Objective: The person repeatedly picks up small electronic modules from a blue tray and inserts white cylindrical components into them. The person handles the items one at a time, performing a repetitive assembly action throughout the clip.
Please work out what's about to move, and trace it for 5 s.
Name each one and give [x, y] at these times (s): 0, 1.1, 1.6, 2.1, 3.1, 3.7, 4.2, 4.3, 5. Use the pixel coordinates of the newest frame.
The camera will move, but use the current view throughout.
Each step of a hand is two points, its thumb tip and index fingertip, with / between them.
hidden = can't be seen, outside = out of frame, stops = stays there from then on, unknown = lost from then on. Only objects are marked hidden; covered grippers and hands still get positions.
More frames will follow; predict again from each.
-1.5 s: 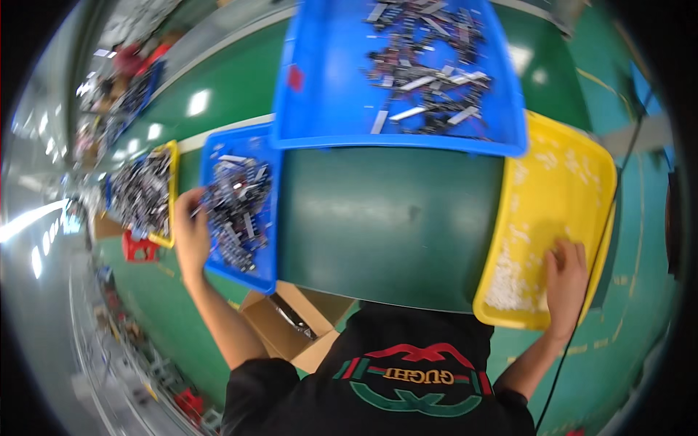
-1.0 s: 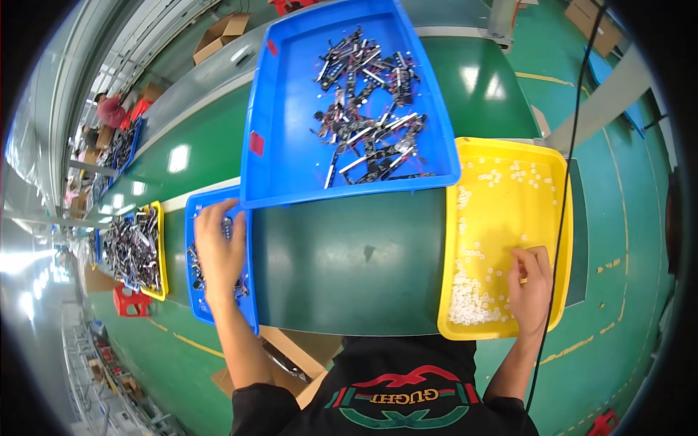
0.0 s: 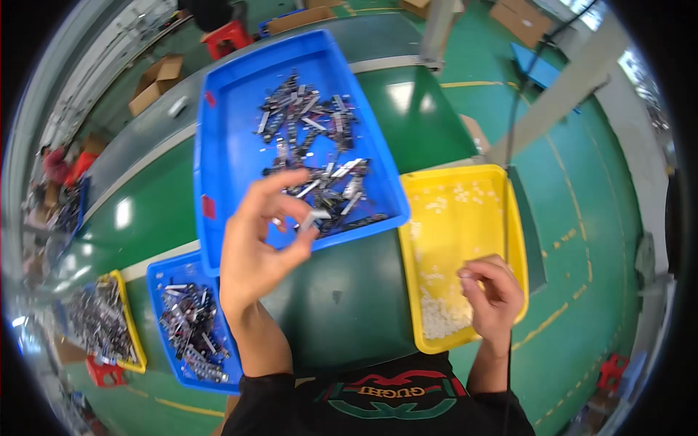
black and silver electronic module with wires: [313, 219] [389, 280] [381, 282] [384, 300] [383, 308] hidden hidden hidden hidden
small white cylindrical cap: hidden [417, 270] [416, 272] [417, 300] [405, 312] hidden hidden hidden hidden
left hand: [308, 234]/[298, 175] [399, 261]/[396, 241] [404, 272]/[398, 265] [406, 289]/[397, 284] [419, 320]/[386, 284] [159, 327]/[156, 338] [161, 314]/[148, 307] [171, 293]/[157, 284] [290, 204]/[294, 174]
right hand: [459, 281]/[465, 270] [415, 276]/[421, 259] [419, 277]/[424, 263] [413, 275]/[424, 263] [407, 307]/[425, 281] [450, 268]/[449, 255] [448, 265]/[451, 263] [448, 267]/[452, 264] [442, 285]/[448, 283]

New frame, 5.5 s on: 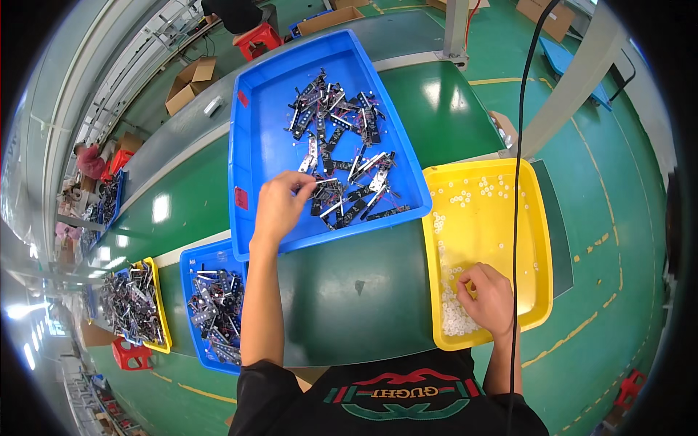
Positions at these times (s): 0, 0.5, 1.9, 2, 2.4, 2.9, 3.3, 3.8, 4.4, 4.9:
pair of black electronic modules with blue icons and wires: [324, 183] [294, 161] [359, 257] [362, 265] [363, 268] [364, 273] [365, 272] [364, 275] [335, 274] [327, 268]
small white cylindrical cap: hidden hidden [427, 263] [427, 257] [420, 245] [410, 253] [407, 260] hidden hidden hidden
left hand: [309, 186]/[309, 177] [275, 168]/[279, 150] [362, 219]/[392, 214] [367, 226]/[399, 217] [386, 253]/[414, 227] [396, 262]/[420, 227] [398, 261]/[423, 233] [396, 256]/[420, 246] [316, 223]/[343, 210] [314, 213]/[343, 220]
right hand: [464, 285]/[468, 283] [457, 284]/[462, 281] [425, 270]/[432, 261] [424, 267]/[428, 250] [417, 259]/[422, 243] [413, 266]/[415, 249] [408, 278]/[411, 256] [402, 280]/[407, 261] [457, 250]/[471, 214] [447, 239]/[446, 215]

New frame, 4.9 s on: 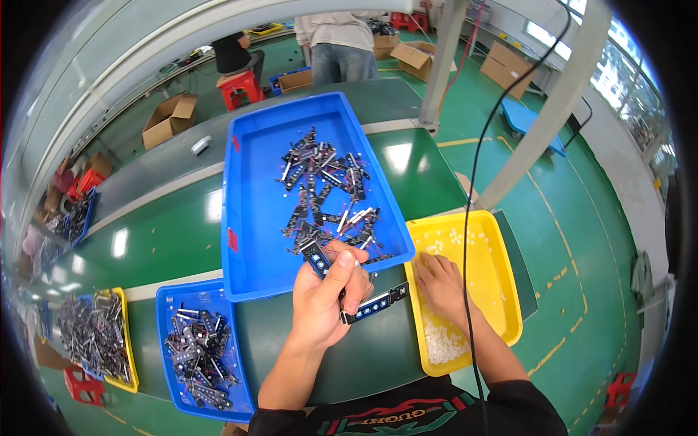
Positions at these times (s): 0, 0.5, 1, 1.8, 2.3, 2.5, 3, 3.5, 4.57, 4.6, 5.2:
pair of black electronic modules with blue icons and wires: [349, 296] [281, 282] [252, 279] [257, 275] [313, 279] [340, 285] [364, 297] [370, 288] [363, 342] stops
small white cylindrical cap: hidden hidden hidden [225, 249] [285, 252] [318, 257] [351, 269] [351, 266] hidden hidden hidden
small white cylindrical cap: hidden hidden hidden hidden hidden hidden [426, 269] [435, 284] [415, 295] [415, 295] [417, 302]
left hand: [338, 250]/[362, 256] [244, 234]/[270, 234] [208, 238]/[217, 241] [212, 242]/[220, 248] [268, 242]/[284, 242] [301, 245]/[320, 247] [368, 274]/[357, 264] [384, 282]/[357, 263] [404, 308]/[387, 315] [404, 308]/[387, 315] [412, 313]/[389, 315]
right hand: [422, 283]/[420, 262] [434, 291]/[432, 285] [444, 280]/[445, 277] [455, 293]/[455, 282] [414, 306]/[416, 285] [397, 301]/[412, 266] [408, 297]/[422, 257] [412, 297]/[433, 274] [416, 303]/[423, 288] stops

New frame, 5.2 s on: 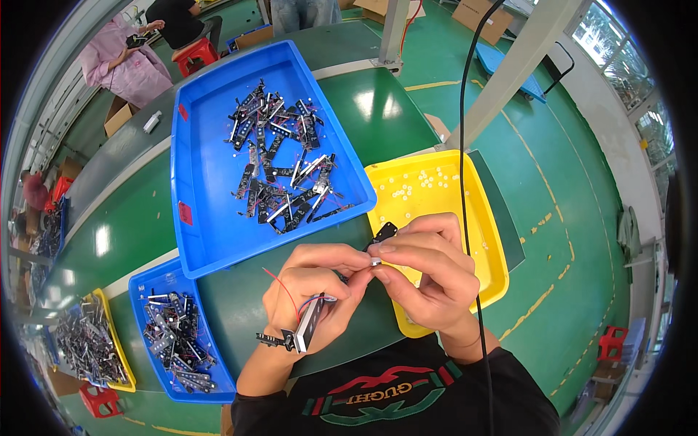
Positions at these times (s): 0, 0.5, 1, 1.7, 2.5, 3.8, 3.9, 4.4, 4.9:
pair of black electronic modules with blue icons and wires: [312, 313] [330, 304] [337, 294] [212, 357] hidden hidden hidden hidden hidden
black and silver electronic module with wires: hidden hidden hidden hidden hidden [238, 157] [263, 160] [302, 206] [317, 207]
small white cylindrical cap: [375, 262] [386, 271] [362, 281] hidden hidden hidden hidden hidden hidden
left hand: [371, 275]/[339, 282] [377, 282]/[353, 279] [388, 291]/[369, 277] [224, 347]/[205, 349] [170, 293]/[163, 283] [249, 163]/[255, 151] [264, 165]/[269, 151] [298, 185]/[304, 176] [315, 209]/[315, 180]
right hand: [375, 268]/[378, 249] [381, 273]/[398, 277] [395, 274]/[427, 289] [412, 269]/[411, 245] [415, 276]/[411, 250] [426, 252]/[423, 247] [422, 254]/[420, 246] [383, 260]/[382, 252] [379, 256]/[373, 243]

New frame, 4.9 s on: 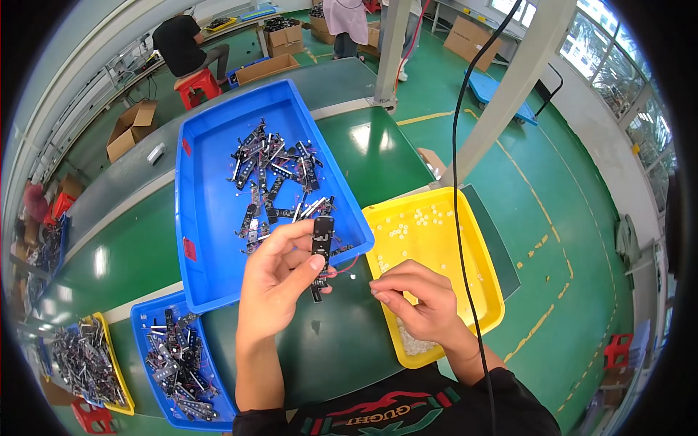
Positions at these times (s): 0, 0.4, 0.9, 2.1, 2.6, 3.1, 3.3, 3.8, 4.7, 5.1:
black and silver electronic module with wires: [321, 253] [321, 254] [327, 258] [315, 268] [323, 282] [309, 283] [312, 288] [324, 308] [247, 332] [142, 378]
small white cylindrical cap: hidden [373, 281] hidden [355, 276] [360, 276] [366, 276] [359, 277] [361, 279] hidden hidden
left hand: [319, 254]/[318, 227] [325, 261]/[326, 245] [328, 267]/[328, 250] [348, 284]/[342, 260] [352, 285]/[351, 265] [339, 273]/[341, 264] [344, 274]/[347, 264] [352, 287]/[356, 265] [272, 312]/[266, 305] [144, 364]/[143, 369]
right hand: [378, 295]/[373, 284] [377, 284]/[374, 274] [362, 288]/[360, 280] [363, 281]/[360, 269] [366, 275]/[369, 265] [372, 283]/[374, 271] [365, 284]/[367, 273] [363, 283]/[367, 269] [392, 292]/[394, 270] [403, 291]/[404, 262]

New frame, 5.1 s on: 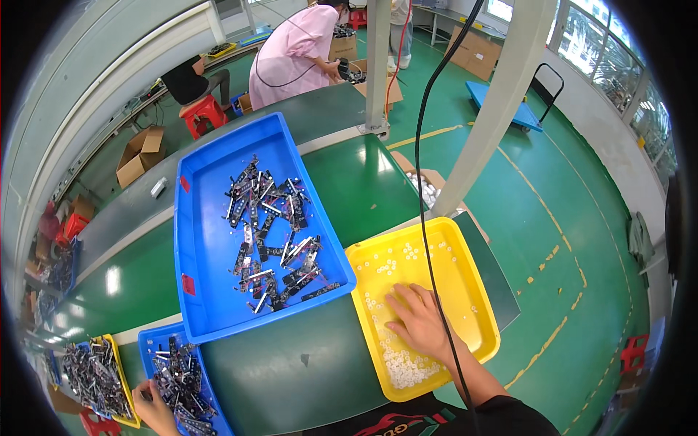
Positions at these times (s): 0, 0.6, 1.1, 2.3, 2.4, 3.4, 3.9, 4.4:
black and silver electronic module with wires: [261, 302] [261, 302] [261, 302] [246, 284] [224, 287] [209, 273] [202, 285] [230, 302]
left hand: [149, 383]/[149, 387] [151, 385]/[138, 385] [216, 328]/[201, 314] [249, 292]/[243, 271] [239, 285]/[231, 263] [218, 274]/[205, 253] [193, 293]/[184, 264] [253, 303]/[229, 276]
right hand: [392, 324]/[393, 297] [387, 326]/[381, 315] [388, 325]/[388, 320] [390, 324]/[393, 318] [390, 323]/[393, 318] [328, 282]/[339, 264] [382, 251]/[403, 226] [402, 235]/[417, 217]

